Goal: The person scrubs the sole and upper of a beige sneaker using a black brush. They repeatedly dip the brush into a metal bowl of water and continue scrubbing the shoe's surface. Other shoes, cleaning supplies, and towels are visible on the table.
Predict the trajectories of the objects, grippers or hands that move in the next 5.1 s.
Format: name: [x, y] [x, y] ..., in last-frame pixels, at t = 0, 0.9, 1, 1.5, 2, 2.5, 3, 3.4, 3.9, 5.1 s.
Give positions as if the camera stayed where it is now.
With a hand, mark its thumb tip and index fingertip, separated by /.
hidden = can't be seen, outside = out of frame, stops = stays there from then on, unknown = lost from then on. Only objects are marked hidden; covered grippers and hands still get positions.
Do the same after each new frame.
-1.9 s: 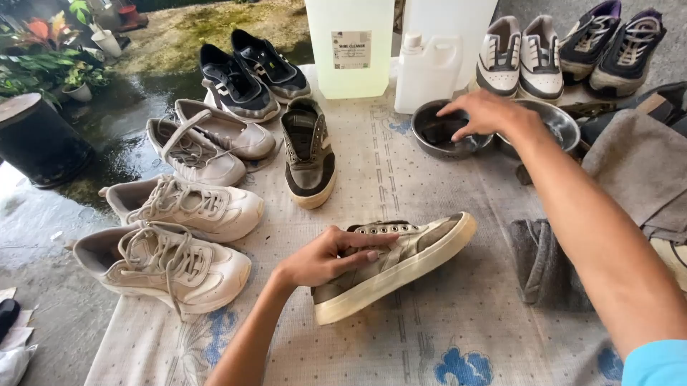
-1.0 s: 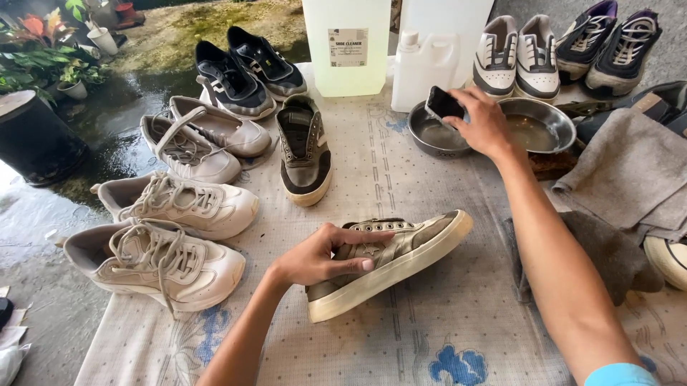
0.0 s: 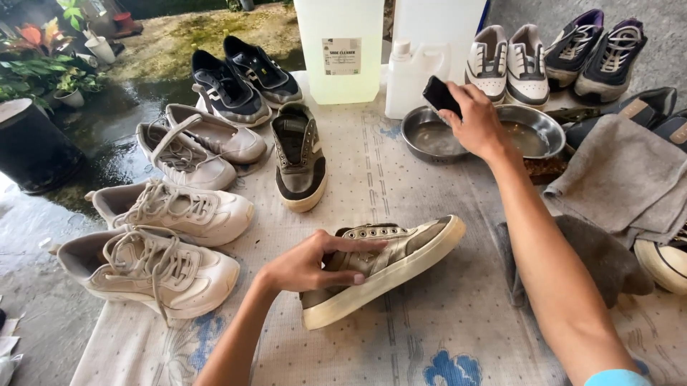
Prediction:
black scrub brush: [443, 96] [439, 112] [440, 102] [468, 60] [446, 93] [471, 56] [439, 105] [448, 108] [447, 91] hidden
left hand: [370, 281]/[390, 248] [368, 285]/[389, 249] [368, 287]/[391, 251] [371, 278]/[392, 250] [368, 298]/[385, 255] [368, 288]/[390, 251] stops
right hand: [440, 112]/[445, 84] [436, 128]/[442, 101] [441, 115]/[446, 93] [465, 72]/[485, 41] [445, 106]/[450, 88] [472, 74]/[488, 38] [441, 117]/[448, 91] [448, 111]/[455, 89] [449, 106]/[445, 79] unknown

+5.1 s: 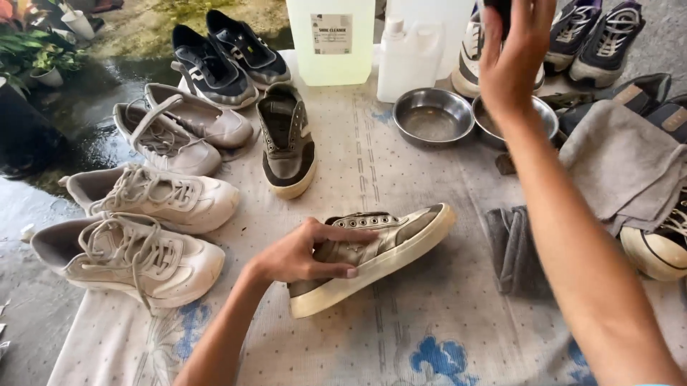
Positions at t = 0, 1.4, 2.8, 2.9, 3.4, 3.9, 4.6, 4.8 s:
black scrub brush: hidden [452, 15] [506, 106] [505, 107] [508, 111] [519, 92] [523, 78] [521, 79]

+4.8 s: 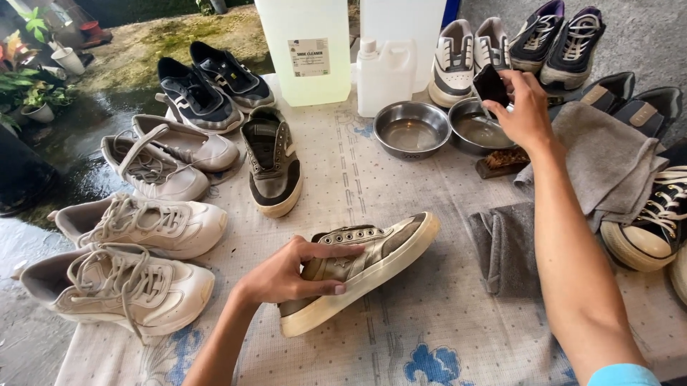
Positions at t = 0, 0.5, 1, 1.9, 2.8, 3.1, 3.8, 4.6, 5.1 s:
black scrub brush: [492, 87] [491, 88] [490, 90] [492, 93] [508, 64] [495, 69] [511, 48] [500, 88] [513, 70]
right hand: [483, 103]/[500, 76] [486, 104]/[499, 73] [487, 105]/[497, 77] [491, 104]/[499, 75] [506, 84]/[514, 48] [498, 86]/[501, 56] [507, 71]/[512, 42] [493, 103]/[507, 71] [507, 92]/[512, 62]

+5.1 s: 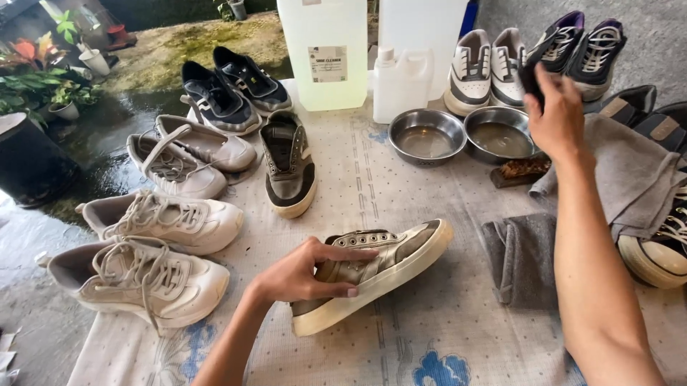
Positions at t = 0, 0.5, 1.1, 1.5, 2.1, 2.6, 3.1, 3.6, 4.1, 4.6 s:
beige and olive laceless sneaker: [369, 274] [368, 274] [367, 277] [367, 279] [369, 282] [369, 275] [369, 273] [351, 255] [351, 259] [347, 265]
black scrub brush: [532, 80] [547, 60] [530, 49] [495, 77] [518, 75] [520, 98] [510, 99] [502, 116] [514, 90] [512, 90]
left hand: [358, 296]/[379, 258] [357, 296]/[379, 258] [359, 297]/[381, 260] [358, 298]/[380, 260] [359, 300]/[380, 262] [358, 298]/[379, 260] [353, 295]/[376, 260] [338, 263]/[354, 233] [336, 275]/[356, 241] [336, 278]/[353, 240]
right hand: [526, 102]/[532, 73] [534, 78]/[552, 43] [525, 68]/[535, 29] [502, 77]/[507, 43] [505, 95]/[513, 60] [514, 96]/[516, 67] [514, 113]/[502, 86] [512, 119]/[499, 91] [513, 108]/[509, 79] [511, 108]/[506, 79]

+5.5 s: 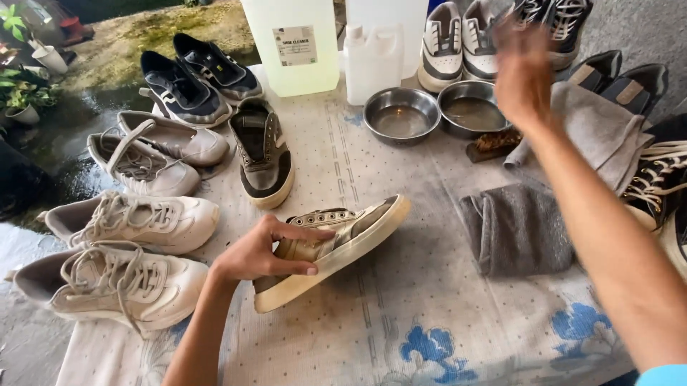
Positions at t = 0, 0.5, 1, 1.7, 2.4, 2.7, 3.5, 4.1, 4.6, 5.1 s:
black scrub brush: [505, 38] [492, 54] [485, 52] [486, 62] [501, 54] [494, 62] [486, 53] [473, 74] [475, 89] [478, 78]
right hand: [502, 63]/[505, 42] [490, 67]/[493, 31] [482, 76]/[487, 33] [487, 80]/[484, 45] [496, 71]/[508, 39] [485, 88]/[486, 66] [488, 78]/[483, 49] [478, 82]/[477, 51] [479, 79]/[480, 51] [487, 81]/[480, 45]

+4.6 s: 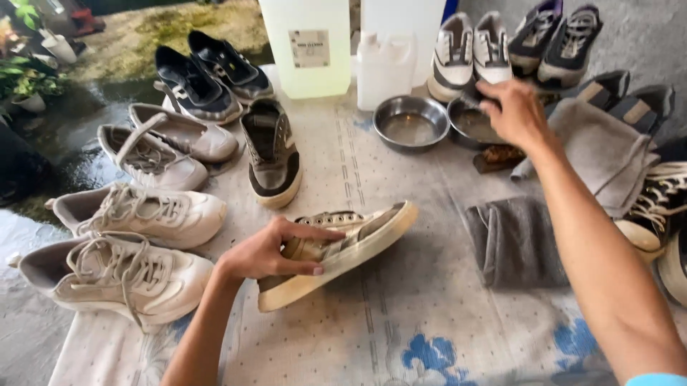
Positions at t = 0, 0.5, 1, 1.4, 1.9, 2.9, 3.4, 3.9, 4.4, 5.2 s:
black scrub brush: [483, 96] [486, 86] [491, 69] [525, 46] [505, 58] [488, 103] [490, 82] [489, 91] [482, 101] [475, 67]
right hand: [487, 87]/[489, 60] [495, 90]/[490, 54] [490, 95]/[491, 73] [504, 62]/[523, 23] [489, 71]/[511, 32] [496, 86]/[499, 47] [488, 87]/[490, 85] [496, 103]/[493, 76] [497, 108]/[486, 93] [479, 89]/[478, 47]

